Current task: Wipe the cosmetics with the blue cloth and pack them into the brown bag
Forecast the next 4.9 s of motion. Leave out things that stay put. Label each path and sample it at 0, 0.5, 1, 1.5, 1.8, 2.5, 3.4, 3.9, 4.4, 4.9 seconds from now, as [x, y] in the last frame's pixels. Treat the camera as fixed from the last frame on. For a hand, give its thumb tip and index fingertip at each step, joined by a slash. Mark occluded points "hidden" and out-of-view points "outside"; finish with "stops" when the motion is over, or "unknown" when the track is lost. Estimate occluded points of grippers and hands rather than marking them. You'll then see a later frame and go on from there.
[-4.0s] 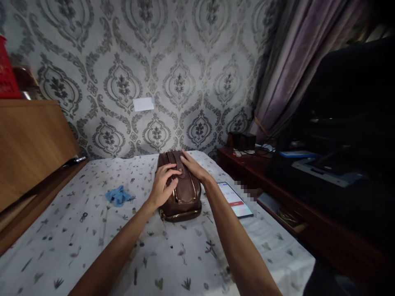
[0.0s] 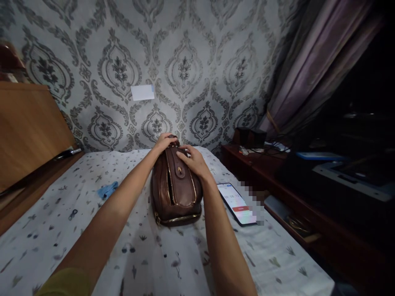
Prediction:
left hand: [177, 139]/[176, 141] [176, 138]/[175, 141] [163, 144]/[163, 148] [165, 143]/[165, 145] [169, 148]/[167, 147] [183, 147]/[184, 146] [181, 148]/[179, 150] [179, 147]/[177, 151] [180, 147]/[177, 150] [163, 158]/[165, 153]
right hand: [177, 153]/[176, 147] [177, 154]/[176, 150] [169, 160]/[169, 150] [170, 160]/[170, 150] [171, 159]/[173, 147] [178, 171]/[179, 163] [179, 160]/[178, 159] [178, 156]/[176, 157] [180, 152]/[175, 157] [181, 157]/[175, 159]

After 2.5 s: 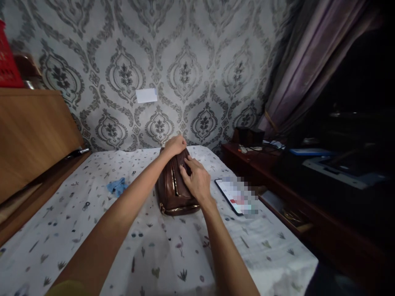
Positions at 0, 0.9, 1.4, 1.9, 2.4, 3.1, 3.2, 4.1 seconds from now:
left hand: [184, 146]/[185, 145] [183, 147]/[181, 148] [182, 146]/[179, 149] [182, 145]/[180, 149] [167, 155]/[169, 151] [174, 156]/[175, 156] [172, 153]/[173, 153] [180, 171]/[182, 170]
right hand: [181, 166]/[181, 159] [181, 156]/[181, 156] [181, 153]/[178, 154] [183, 149]/[178, 154] [183, 154]/[178, 156] [185, 155]/[179, 156] [187, 154]/[180, 151] [192, 152]/[185, 152]

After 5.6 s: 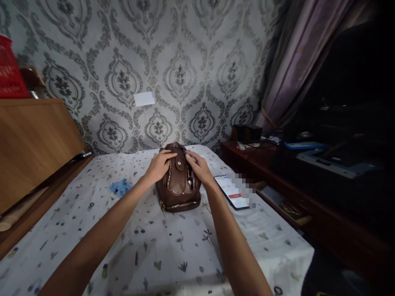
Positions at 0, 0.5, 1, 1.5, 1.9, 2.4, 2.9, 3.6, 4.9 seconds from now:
left hand: [167, 159]/[177, 154] [173, 173]/[187, 167] [168, 175]/[182, 164] [171, 178]/[181, 165] [172, 151]/[179, 149] [180, 146]/[179, 144] [180, 143]/[176, 144] [180, 143]/[177, 143] [170, 149]/[172, 147]
right hand: [185, 155]/[181, 152] [194, 161]/[187, 155] [192, 163]/[183, 157] [178, 181]/[182, 164] [177, 181]/[182, 164] [179, 176]/[181, 165] stops

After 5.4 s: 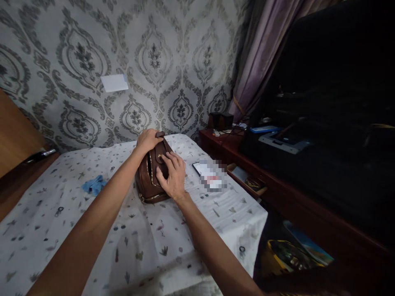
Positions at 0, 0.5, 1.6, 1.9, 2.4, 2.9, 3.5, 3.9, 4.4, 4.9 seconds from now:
left hand: [162, 139]/[159, 139] [161, 136]/[158, 139] [143, 136]/[144, 140] [142, 137]/[144, 140] [144, 142]/[148, 141] [156, 142]/[158, 138] [159, 143]/[161, 144] [154, 142]/[157, 140] [143, 141]/[147, 139] [146, 144]/[150, 145]

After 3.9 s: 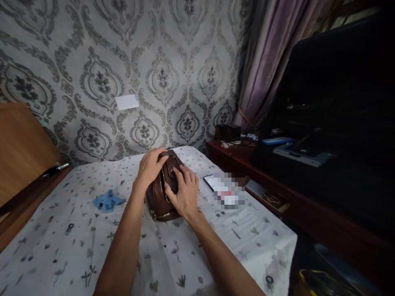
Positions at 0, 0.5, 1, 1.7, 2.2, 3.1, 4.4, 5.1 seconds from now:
left hand: [166, 156]/[168, 154] [155, 154]/[158, 153] [158, 158]/[162, 159] [172, 157]/[175, 153] [175, 158]/[171, 163] [158, 157]/[159, 161] [176, 158]/[176, 160] [177, 162]/[178, 167]

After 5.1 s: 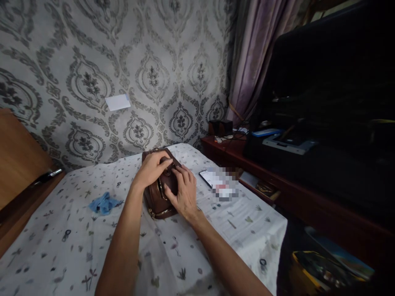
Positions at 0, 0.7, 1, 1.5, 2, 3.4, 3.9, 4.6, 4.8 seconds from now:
left hand: [171, 159]/[172, 164] [152, 160]/[155, 163] [156, 163]/[156, 169] [169, 163]/[172, 161] [171, 158]/[170, 163] [155, 164]/[153, 169] [156, 168]/[155, 173] [175, 166]/[177, 167] [174, 163]/[174, 165]
right hand: [166, 184]/[170, 169] [162, 187]/[166, 173] [162, 187]/[166, 172] [171, 181]/[171, 177] [172, 180]/[172, 176] [170, 198]/[171, 182] [168, 198]/[172, 181] [169, 198]/[179, 180] [168, 198]/[178, 179]

